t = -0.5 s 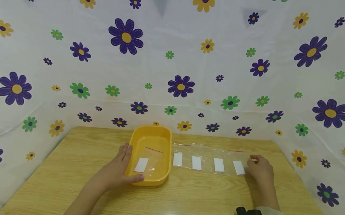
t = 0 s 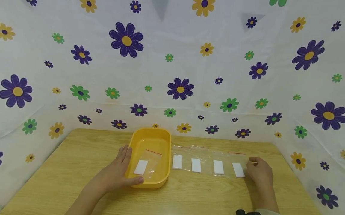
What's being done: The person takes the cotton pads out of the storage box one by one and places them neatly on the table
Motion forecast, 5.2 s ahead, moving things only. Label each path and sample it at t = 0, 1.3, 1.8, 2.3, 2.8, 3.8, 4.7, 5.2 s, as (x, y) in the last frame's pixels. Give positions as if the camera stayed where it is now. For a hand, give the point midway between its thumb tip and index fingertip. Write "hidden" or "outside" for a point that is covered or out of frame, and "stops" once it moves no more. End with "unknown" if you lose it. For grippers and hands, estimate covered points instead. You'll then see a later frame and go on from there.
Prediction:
clear zip bag with white cotton pad: (147, 164) (147, 164) (147, 164) (147, 164) (147, 164) (143, 167) (136, 166) (140, 166)
right hand: (240, 158) (212, 147) (178, 142) (148, 145) (152, 147) (150, 147) (139, 150) (140, 157)

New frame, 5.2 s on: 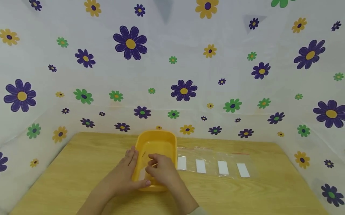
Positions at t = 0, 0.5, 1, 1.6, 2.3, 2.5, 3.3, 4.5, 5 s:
clear zip bag with white cotton pad: (144, 168) (144, 168) (145, 162) (153, 156) (172, 154) (172, 155) (194, 154) (239, 149) (247, 151)
right hand: (144, 159) (144, 161) (145, 155) (154, 147) (172, 146) (172, 146) (193, 147) (235, 144) (242, 144)

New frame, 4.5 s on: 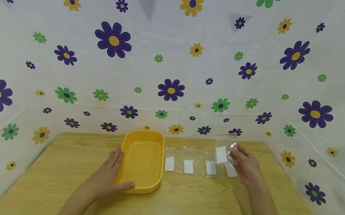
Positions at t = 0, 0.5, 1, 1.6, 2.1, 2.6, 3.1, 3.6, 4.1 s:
clear zip bag with white cotton pad: (226, 150) (233, 151) (239, 153) (246, 155) (249, 158) (252, 160) (252, 164) (252, 167) (251, 167)
right hand: (222, 144) (230, 145) (235, 145) (241, 146) (245, 149) (247, 150) (244, 153) (249, 158) unknown

